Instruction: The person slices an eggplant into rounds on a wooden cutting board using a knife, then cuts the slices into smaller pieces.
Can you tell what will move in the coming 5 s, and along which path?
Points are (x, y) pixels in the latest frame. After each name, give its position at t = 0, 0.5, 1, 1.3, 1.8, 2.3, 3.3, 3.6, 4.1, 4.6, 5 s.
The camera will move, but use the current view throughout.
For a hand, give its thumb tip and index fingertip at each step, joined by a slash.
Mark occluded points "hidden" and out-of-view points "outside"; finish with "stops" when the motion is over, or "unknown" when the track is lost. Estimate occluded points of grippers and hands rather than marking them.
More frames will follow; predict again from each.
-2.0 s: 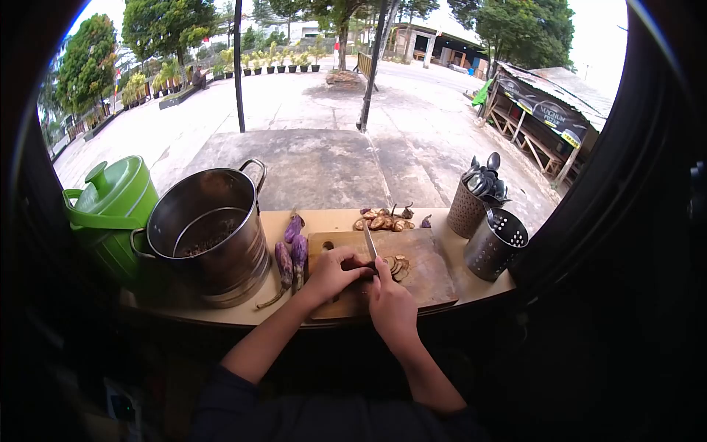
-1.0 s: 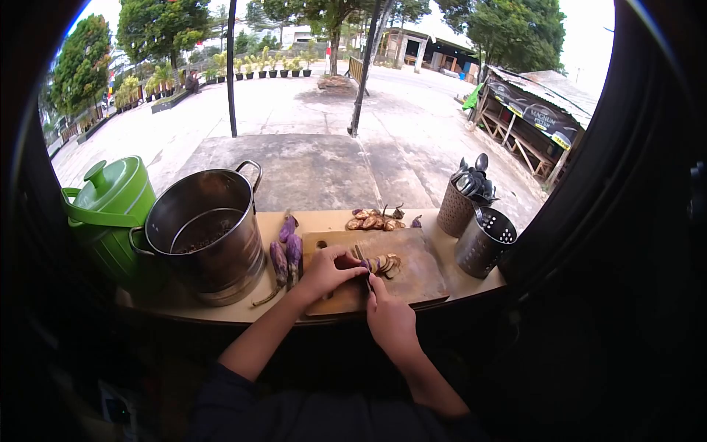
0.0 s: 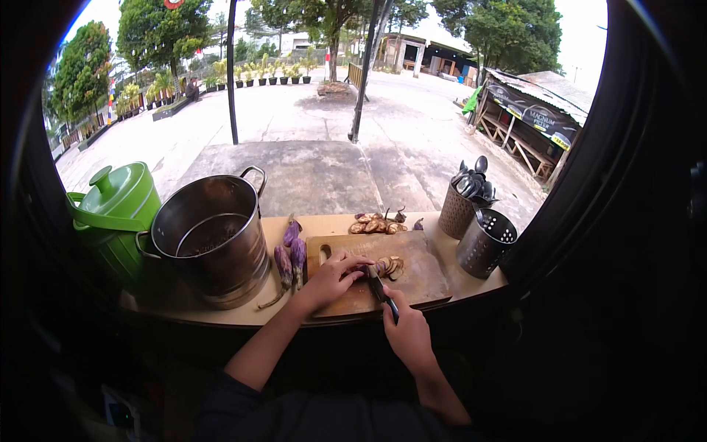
black-handled kitchen knife: (377, 288) (378, 280) (374, 281) (374, 278) (370, 264) (368, 260) (371, 280) (366, 269) (374, 286) (376, 289) (383, 284)
left hand: (360, 274)/(368, 261) (358, 272)/(356, 256) (358, 274)/(356, 265) (361, 274)/(354, 268) (360, 272)/(355, 267) (358, 270)/(353, 265) (360, 274)/(355, 269) (363, 274)/(356, 268) (365, 275)/(370, 262) (361, 273)/(359, 257) (361, 274)/(358, 266)
right hand: (384, 306)/(386, 290) (383, 308)/(386, 285) (379, 308)/(381, 285) (377, 308)/(379, 286) (373, 296)/(375, 275) (369, 292)/(373, 268) (376, 310)/(378, 290) (370, 294)/(372, 273) (382, 311)/(383, 292) (385, 315)/(387, 296) (388, 308)/(391, 287)

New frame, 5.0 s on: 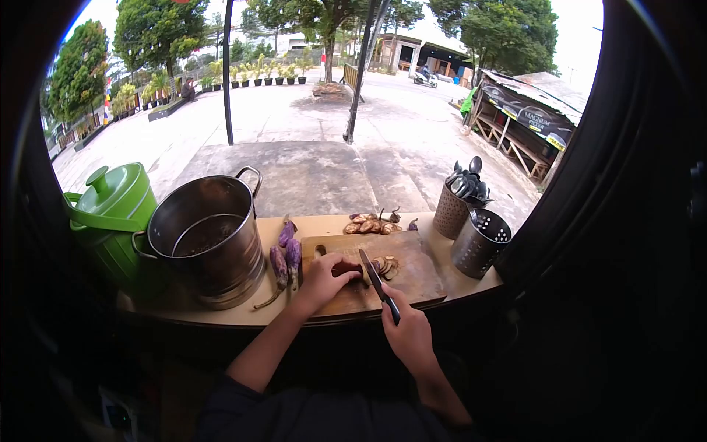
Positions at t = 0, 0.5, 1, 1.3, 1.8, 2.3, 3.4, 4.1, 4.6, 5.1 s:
black-handled kitchen knife: (378, 284) (372, 285) (371, 282) (366, 271) (359, 256) (360, 263) (367, 288) (375, 277) (373, 288) (373, 279)
left hand: (356, 274)/(353, 266) (352, 273)/(350, 266) (352, 274)/(349, 267) (353, 275)/(350, 268) (352, 275)/(350, 269) (351, 275)/(350, 270) (357, 276)/(361, 263) (356, 274)/(353, 268) (358, 273)/(362, 260) (352, 273)/(354, 252)
right hand: (383, 307)/(385, 286) (379, 311)/(380, 289) (376, 310)/(377, 287) (369, 301)/(371, 280) (360, 284)/(364, 261) (363, 293)/(365, 273) (370, 309)/(371, 290) (379, 299)/(383, 280) (376, 304)/(378, 284) (377, 305)/(380, 282)

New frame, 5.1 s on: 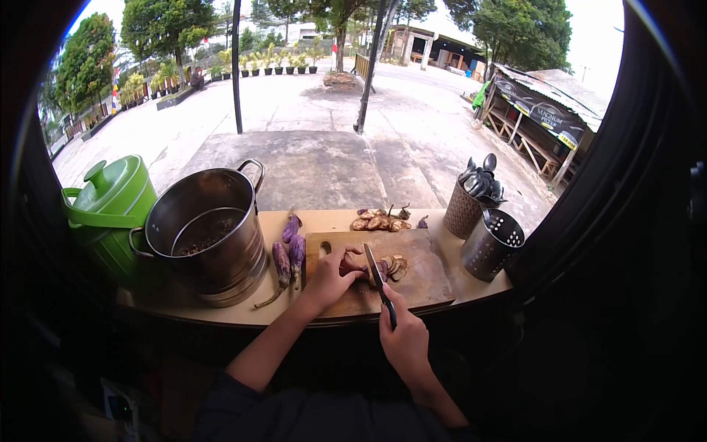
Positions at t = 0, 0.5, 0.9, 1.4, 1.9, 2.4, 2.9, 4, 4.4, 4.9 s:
black-handled kitchen knife: (379, 282) (376, 281) (375, 275) (369, 262) (368, 264) (370, 270) (368, 272) (373, 289) (376, 294) (365, 296)
purple eggplant piece: (355, 270) (355, 271) (357, 272) (356, 273) (356, 273) (356, 274) (355, 275) (355, 274) (355, 276) (345, 282)
left hand: (358, 273)/(361, 251) (361, 272)/(360, 266) (360, 275)/(357, 269) (360, 275)/(358, 269) (359, 276)/(356, 271) (358, 278)/(357, 271) (358, 278)/(357, 271) (362, 278)/(357, 271) (363, 280)/(363, 274) (350, 286)/(350, 280)
right hand: (382, 309)/(387, 285) (380, 311)/(384, 289) (378, 303)/(383, 281) (373, 287)/(376, 265) (372, 290)/(377, 268) (373, 298)/(378, 275) (374, 298)/(377, 276) (381, 314)/(382, 293) (382, 310)/(383, 293) (372, 313)/(373, 293)

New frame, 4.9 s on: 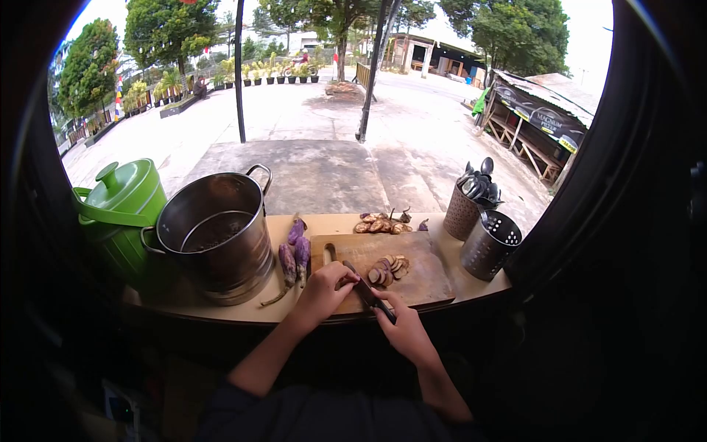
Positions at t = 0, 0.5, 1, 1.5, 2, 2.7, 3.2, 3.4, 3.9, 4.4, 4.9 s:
black-handled kitchen knife: (368, 294) (372, 294) (369, 292) (369, 289) (367, 286) (362, 281) (368, 288) (368, 290) (360, 279) (353, 267) (360, 281)
right hand: (375, 310)/(375, 291) (380, 314)/(379, 291) (380, 312)/(377, 293) (382, 314)/(378, 298) (379, 307)/(376, 291) (375, 301)/(372, 287) (381, 312)/(378, 296) (380, 314)/(377, 297) (372, 306)/(369, 290) (361, 290)/(359, 273) (372, 306)/(370, 291)

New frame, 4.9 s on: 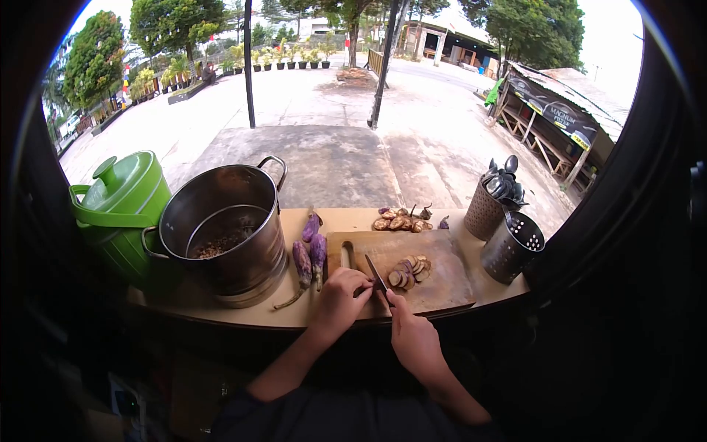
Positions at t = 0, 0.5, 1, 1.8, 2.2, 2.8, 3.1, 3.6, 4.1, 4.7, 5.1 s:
black-handled kitchen knife: (381, 285) (377, 279) (401, 296) (402, 300) (400, 301) (398, 296) (407, 295) stops
left hand: (369, 290)/(367, 286) (370, 289)/(368, 285) (374, 289)/(368, 280) (388, 301)/(379, 278) (382, 294)/(375, 275) (370, 279)/(370, 277) (365, 283)/(369, 278) (382, 296)/(381, 282) (373, 292)/(375, 279) stops
right hand: (393, 312)/(391, 295) (387, 304)/(385, 287) (410, 321)/(410, 302) (412, 318)/(410, 301) (412, 319)/(408, 303) (400, 319)/(409, 309) (408, 318)/(416, 309) (414, 322)/(422, 312) stops

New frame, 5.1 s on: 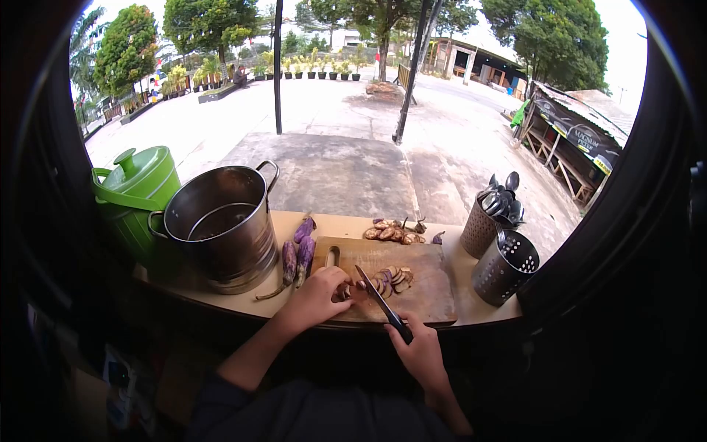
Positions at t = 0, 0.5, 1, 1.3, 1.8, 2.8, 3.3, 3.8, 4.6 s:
black-handled kitchen knife: (382, 304) (383, 303) (373, 301) (376, 300) (375, 304) (375, 310) (368, 298) (359, 286) (364, 295)
right hand: (388, 328)/(396, 318) (388, 325)/(396, 316) (381, 320)/(388, 309) (383, 320)/(391, 310) (383, 326)/(389, 311) (385, 334)/(383, 314) (376, 322)/(375, 303) (369, 311)/(368, 293) (371, 319)/(371, 298)

